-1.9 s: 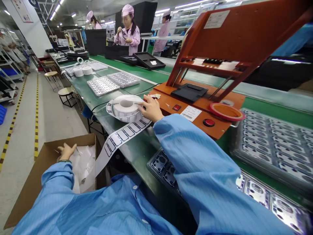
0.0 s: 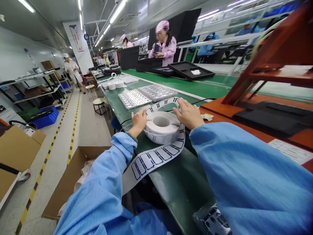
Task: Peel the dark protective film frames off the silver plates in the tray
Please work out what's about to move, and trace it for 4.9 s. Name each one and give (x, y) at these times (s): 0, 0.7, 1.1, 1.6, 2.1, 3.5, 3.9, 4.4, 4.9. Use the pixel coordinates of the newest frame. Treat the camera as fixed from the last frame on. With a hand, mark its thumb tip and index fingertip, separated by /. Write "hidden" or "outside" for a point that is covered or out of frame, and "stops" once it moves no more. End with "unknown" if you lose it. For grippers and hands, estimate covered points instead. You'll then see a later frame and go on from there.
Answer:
left hand: (145, 113)/(147, 110) (149, 113)/(149, 108) (157, 119)/(157, 113) (153, 116)/(151, 113) (151, 116)/(149, 114) (155, 118)/(155, 118) (145, 115)/(142, 106) (115, 159)/(113, 153) (128, 170)/(127, 166)
right hand: (174, 108)/(177, 100) (175, 108)/(177, 99) (176, 113)/(179, 100) (172, 113)/(169, 106) (160, 119)/(162, 123) (150, 136)/(159, 139) (146, 130)/(155, 127) (169, 145)/(168, 137) (149, 176)/(145, 173)

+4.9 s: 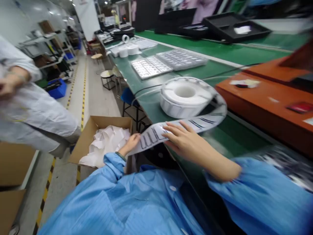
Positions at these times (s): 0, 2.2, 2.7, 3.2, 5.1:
dark U-shaped film frame: hidden hidden (203, 144) (219, 146) outside
left hand: (143, 138)/(142, 135) (153, 135)/(150, 131) (207, 149)/(198, 142) (212, 144)/(212, 144) outside

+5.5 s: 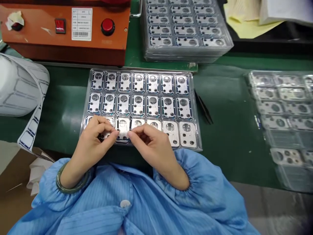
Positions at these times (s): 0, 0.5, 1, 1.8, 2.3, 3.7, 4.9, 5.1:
dark U-shaped film frame: (123, 134) (122, 129) (121, 129) (122, 129) (122, 129) (122, 132) (123, 131) (128, 129)
silver plate with holes: (123, 128) (123, 128) (123, 128) (123, 128) (123, 128) (123, 128) (124, 127) (128, 120)
left hand: (116, 132)/(116, 134) (115, 134)/(116, 135) (115, 132)/(115, 134) (115, 132)/(116, 134) (116, 132)/(116, 134) (114, 133)/(115, 135) (112, 137)/(116, 132) (113, 140)/(119, 131)
right hand: (130, 133)/(131, 137) (128, 136)/(129, 142) (127, 135)/(128, 141) (125, 135)/(127, 141) (125, 135)/(126, 141) (127, 137)/(128, 141) (125, 136)/(131, 134) (134, 134)/(138, 133)

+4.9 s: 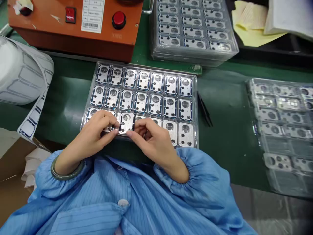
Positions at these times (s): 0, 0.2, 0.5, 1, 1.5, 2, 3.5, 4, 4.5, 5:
dark U-shaped film frame: (126, 127) (132, 124) (141, 121) (145, 115) (145, 115) (145, 118) (129, 132) (130, 130) (128, 129) (131, 132)
silver plate with holes: (127, 123) (133, 115) (148, 109) (144, 115) (146, 113) (145, 117) (127, 130) (129, 128) (126, 127) (128, 131)
left hand: (115, 131)/(119, 127) (116, 134)/(123, 125) (123, 132)/(126, 116) (127, 116)/(130, 106) (138, 123)/(136, 115) (131, 120)/(137, 116) (117, 122)/(128, 125) (121, 120)/(127, 122) (116, 116)/(125, 122) (120, 119)/(126, 130)
right hand: (128, 132)/(133, 130) (138, 129)/(142, 128) (146, 129)/(150, 123) (144, 131)/(144, 130) (144, 127)/(148, 128) (143, 129)/(146, 129) (134, 140)/(135, 139) (142, 143)/(137, 137) (148, 142)/(145, 125) (136, 138)/(140, 148)

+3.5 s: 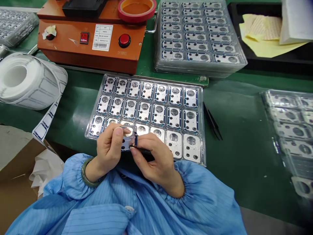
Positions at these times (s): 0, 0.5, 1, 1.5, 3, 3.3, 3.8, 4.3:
dark U-shaped film frame: (129, 140) (131, 139) (129, 137) (131, 141) (132, 150) (130, 151) (133, 141) (127, 132)
silver plate with holes: (127, 138) (129, 137) (127, 135) (129, 139) (131, 150) (129, 151) (133, 140) (126, 131)
left hand: (118, 130)/(129, 133) (122, 128)/(129, 130) (117, 124)/(126, 130) (121, 127)/(127, 138) (133, 138)/(133, 142) (128, 139)/(130, 144) (125, 129)/(128, 129) (118, 124)/(122, 118)
right hand: (134, 149)/(134, 148) (141, 152)/(136, 146) (147, 152)/(144, 135) (136, 147)/(140, 157) (134, 149)/(143, 157) (134, 150)/(143, 159) (141, 142)/(143, 153) (145, 144)/(142, 147)

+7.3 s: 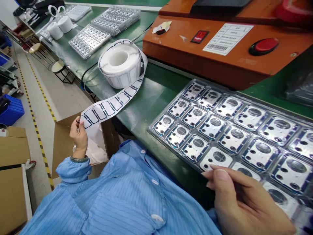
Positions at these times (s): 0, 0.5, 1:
dark U-shaped film frame: (85, 120) (71, 130) hidden
left hand: (82, 122)/(80, 121) (61, 133)/(55, 132) unknown

